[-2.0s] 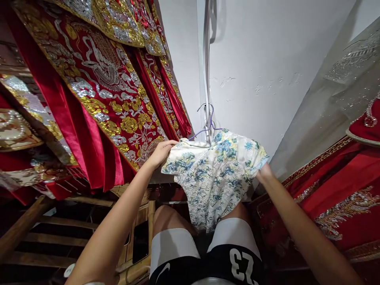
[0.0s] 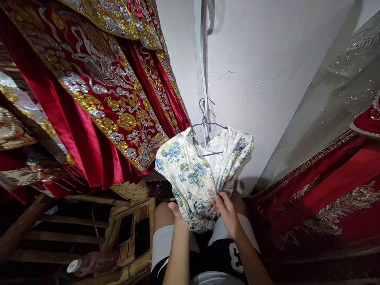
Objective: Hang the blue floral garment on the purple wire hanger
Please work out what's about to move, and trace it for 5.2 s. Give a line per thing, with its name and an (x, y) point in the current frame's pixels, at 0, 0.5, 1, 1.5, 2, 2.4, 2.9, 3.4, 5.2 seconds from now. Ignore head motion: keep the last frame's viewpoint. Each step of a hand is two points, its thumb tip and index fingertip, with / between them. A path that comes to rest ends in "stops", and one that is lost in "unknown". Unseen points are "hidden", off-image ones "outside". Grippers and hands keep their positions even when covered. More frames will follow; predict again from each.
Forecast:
blue floral garment: (201, 174) (196, 173) (204, 171) (206, 171) (205, 170) (203, 170) (202, 168) (205, 168) (248, 187)
left hand: (197, 191)/(200, 186) (185, 190)/(182, 185) (207, 204)/(208, 199) (208, 203)/(209, 205) (208, 202)/(210, 206) (208, 203)/(209, 208) (209, 198)/(211, 202) (205, 140)/(207, 142) (219, 172)/(219, 157)
right hand: (214, 195)/(214, 200) (210, 198)/(216, 210) (207, 200)/(211, 211) (210, 202)/(211, 207) (210, 194)/(211, 198) (210, 157)/(209, 159) (211, 144)/(209, 147) (211, 140)/(212, 145) (247, 153)/(246, 163)

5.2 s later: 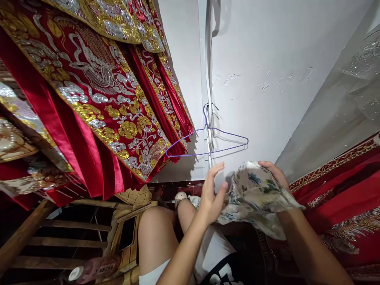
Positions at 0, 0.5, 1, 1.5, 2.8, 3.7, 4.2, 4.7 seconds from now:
blue floral garment: (255, 198) (254, 219) (208, 180) (209, 181) (215, 183) (171, 228) (205, 165) (204, 179)
purple wire hanger: (207, 141) (207, 141) (207, 141) (207, 141) (204, 138) (182, 190) (211, 129) (211, 142)
left hand: (224, 182)/(225, 166) (227, 220)/(221, 217) (179, 180)/(176, 182) (178, 155)/(180, 153) (177, 142)/(181, 143) (216, 167)/(216, 152) (196, 184)/(196, 173) (203, 217)/(202, 204)
right hand: (254, 161)/(253, 172) (264, 191)/(271, 186) (221, 152)/(220, 156) (225, 154)/(233, 161) (253, 146)/(238, 147) (218, 198)/(216, 170) (238, 154)/(239, 125) (221, 196)/(220, 196)

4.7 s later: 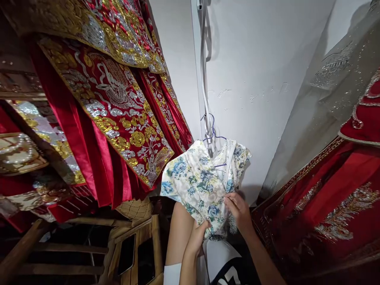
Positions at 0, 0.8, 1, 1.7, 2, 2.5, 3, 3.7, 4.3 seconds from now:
blue floral garment: (207, 184) (204, 175) (210, 178) (216, 179) (221, 180) (203, 178) (216, 197) (229, 211) (229, 212)
left hand: (210, 223)/(207, 210) (210, 211)/(206, 203) (210, 212)/(212, 208) (219, 202)/(221, 202) (221, 153)/(223, 153) (152, 161)/(154, 167) (186, 182)/(188, 184) (211, 197)/(218, 184) (220, 206)/(220, 204)
right hand: (225, 198)/(224, 198) (212, 201)/(211, 210) (209, 205)/(208, 215) (222, 153)/(220, 159) (223, 153)/(221, 162) (225, 190)/(226, 201) (230, 213)/(238, 225) (222, 176)/(222, 197) (219, 210)/(228, 204)

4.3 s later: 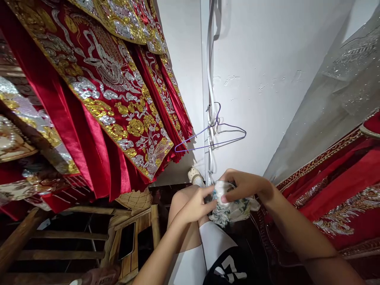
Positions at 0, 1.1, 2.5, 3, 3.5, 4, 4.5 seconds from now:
blue floral garment: (232, 206) (223, 183) (228, 173) (236, 201) (202, 191) (223, 182) (213, 184)
purple wire hanger: (214, 136) (233, 144) (224, 131) (210, 164) (213, 151) (217, 137) (212, 142)
left hand: (222, 200)/(221, 198) (194, 149)/(198, 145) (181, 137)/(183, 139) (210, 150)/(208, 160) unknown
right hand: (223, 204)/(232, 199) (247, 165)/(243, 167) (276, 136)/(270, 141) (294, 230)/(252, 192) (262, 267)/(234, 223) (260, 255)/(239, 232) (230, 197)/(232, 204)

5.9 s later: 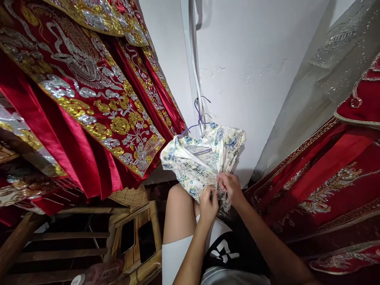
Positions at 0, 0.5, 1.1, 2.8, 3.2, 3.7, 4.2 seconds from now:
blue floral garment: (205, 165) (201, 162) (207, 162) (221, 199) (208, 179) (214, 177) (210, 179)
left hand: (216, 192)/(217, 196) (205, 184)/(205, 188) (183, 135)/(186, 137) unknown
right hand: (216, 174)/(217, 182) (206, 145)/(206, 152) (210, 151)/(215, 159) (222, 182)/(233, 181) (216, 151)/(214, 144) (232, 152)/(234, 149) (225, 152)/(231, 157)

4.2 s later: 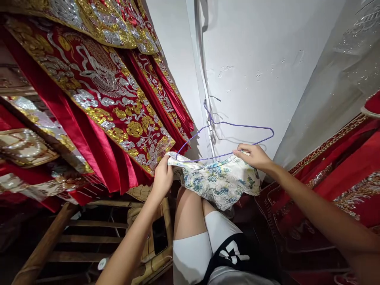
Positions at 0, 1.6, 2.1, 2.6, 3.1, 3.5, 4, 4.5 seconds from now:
blue floral garment: (218, 179) (223, 168) (200, 215) (207, 166) (212, 165) (204, 162) (210, 162) (215, 160)
purple wire hanger: (221, 140) (208, 130) (168, 166) (218, 132) (209, 133) stops
left hand: (169, 163)/(173, 155) (177, 139)/(182, 139) (165, 140)/(178, 155) (179, 155)/(194, 154) (207, 183)/(203, 177) (212, 191)/(206, 184) (203, 194)/(191, 190) (217, 197)/(221, 197)
right hand: (233, 152)/(240, 157) (270, 122)/(253, 128) (216, 194)/(200, 171) (241, 148)/(243, 128) (235, 159)/(236, 140) (213, 189)/(217, 200) (217, 190)/(218, 201) (218, 190)/(218, 198)

